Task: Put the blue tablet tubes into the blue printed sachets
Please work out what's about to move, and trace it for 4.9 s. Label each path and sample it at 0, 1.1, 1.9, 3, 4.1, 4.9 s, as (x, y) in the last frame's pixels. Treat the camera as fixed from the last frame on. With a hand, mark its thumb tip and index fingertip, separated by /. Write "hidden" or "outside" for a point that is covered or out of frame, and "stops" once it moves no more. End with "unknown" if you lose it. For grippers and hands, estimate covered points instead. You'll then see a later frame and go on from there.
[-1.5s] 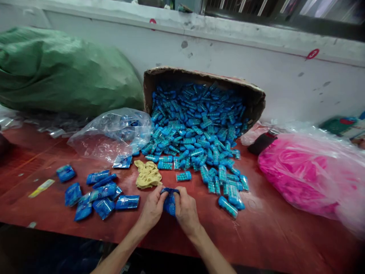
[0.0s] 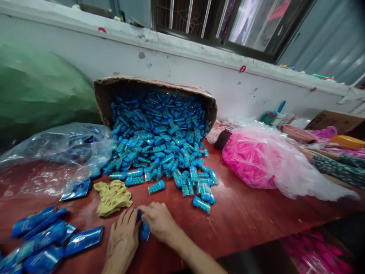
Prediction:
stack of blue printed sachets: (144, 227) (136, 213) stops
blue tablet tube: (156, 186) (156, 186) (156, 186) (155, 189) (157, 234) (159, 238)
left hand: (136, 219)/(139, 209) (133, 240)/(132, 224) (139, 237)/(139, 228) (133, 232)/(133, 242) (132, 226)/(134, 236) (138, 226)/(139, 232)
right hand: (147, 211)/(144, 208) (150, 225)/(140, 221) (144, 229)/(144, 236) (158, 193)/(155, 190) (159, 242)/(155, 226) (157, 245)/(154, 231)

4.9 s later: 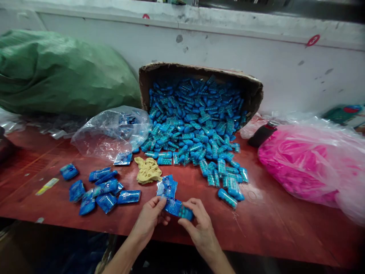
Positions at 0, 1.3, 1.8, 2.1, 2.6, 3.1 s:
blue printed sachet: (173, 207) (177, 212) (169, 204) (144, 205) (99, 206) (99, 206)
left hand: (168, 199)/(167, 204) (178, 210)/(183, 208) (168, 205)/(173, 205) (109, 197)/(122, 192) (163, 198)/(164, 188) (154, 206)/(154, 193)
right hand: (183, 219)/(182, 207) (181, 223)/(180, 197) (182, 210)/(176, 197) (166, 193)/(166, 182) (166, 184)/(165, 177) (177, 199)/(173, 196)

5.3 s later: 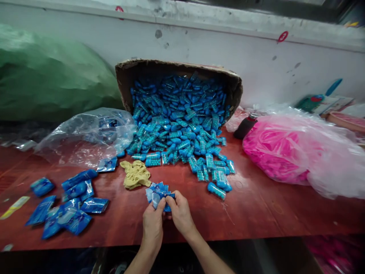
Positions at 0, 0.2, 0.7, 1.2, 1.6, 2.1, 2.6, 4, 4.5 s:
blue printed sachet: (166, 201) (167, 202) (170, 205) (162, 203) (162, 202) (161, 205) (160, 202) (158, 205) (163, 210)
blue tablet tube: (216, 190) (216, 190) (204, 191) (191, 192) (179, 199) (177, 200) (180, 198) (169, 211) (167, 219)
left hand: (167, 198)/(165, 198) (168, 197)/(166, 198) (168, 203)/(166, 208) (159, 207)/(160, 213) (158, 202)/(157, 209) (154, 205)/(155, 209) (153, 202)/(154, 208) (160, 199)/(161, 200) (164, 209)/(171, 202)
right hand: (167, 196)/(168, 203) (170, 196)/(171, 205) (202, 192)/(203, 190) (192, 185)/(190, 178) (186, 190)/(184, 184) (184, 194)/(186, 190) (186, 198)/(189, 191) (171, 221)/(172, 212) (168, 228)/(172, 197)

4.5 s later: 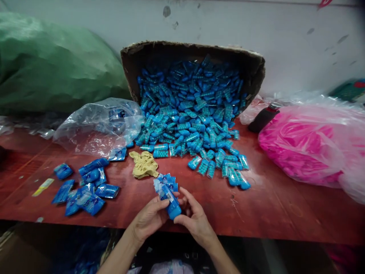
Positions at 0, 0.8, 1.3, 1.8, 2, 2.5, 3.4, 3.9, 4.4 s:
blue printed sachet: (170, 202) (172, 204) (107, 201) stops
blue printed sachet: hidden hidden hidden hidden hidden hidden (167, 199) (156, 199) (169, 192)
left hand: (171, 201)/(178, 195) (173, 202)/(178, 201) (126, 201)/(132, 196) (160, 193)/(158, 186) (154, 177)/(148, 168) (159, 192)/(152, 181) (165, 188)/(166, 194) (157, 194)/(157, 198) unknown
right hand: (174, 218)/(179, 189) (173, 214)/(171, 197) (170, 194)/(170, 187) (171, 192)/(170, 190) (170, 191)/(169, 190) (172, 189)/(170, 187) (170, 185)/(168, 183) (174, 184)/(172, 176) (174, 186)/(174, 195)

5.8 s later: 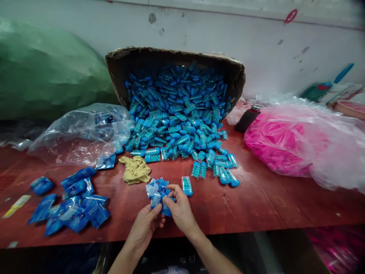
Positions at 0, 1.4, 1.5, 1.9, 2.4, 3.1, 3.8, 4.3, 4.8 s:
blue printed sachet: (162, 204) (156, 204) (156, 204) (154, 203) (154, 204) (159, 203) (161, 206) (95, 219) (95, 219)
blue tablet tube: (187, 186) (172, 205) (172, 204) (173, 206) (164, 211) (167, 211) hidden hidden hidden
left hand: (163, 205)/(163, 209) (154, 200)/(157, 205) (153, 200)/(156, 203) (152, 200)/(153, 199) (158, 198)/(160, 197) (163, 202)/(168, 199) (164, 204)/(170, 202) (81, 218)/(79, 211) unknown
right hand: (166, 197)/(166, 188) (172, 211)/(166, 200) (173, 211)/(166, 199) (171, 211)/(167, 197) (164, 218)/(159, 204) (166, 218)/(165, 193) (165, 215)/(162, 199) (165, 195)/(164, 189) (167, 193)/(164, 191)

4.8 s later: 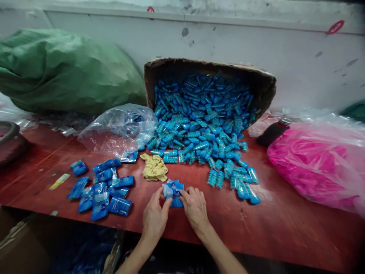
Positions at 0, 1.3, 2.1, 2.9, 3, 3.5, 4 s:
right hand: (182, 195)/(179, 193) (183, 193)/(182, 200) (181, 197)/(178, 200) (184, 189)/(181, 202) (183, 189)/(180, 201) (183, 187)/(181, 199) (184, 192)/(180, 190)

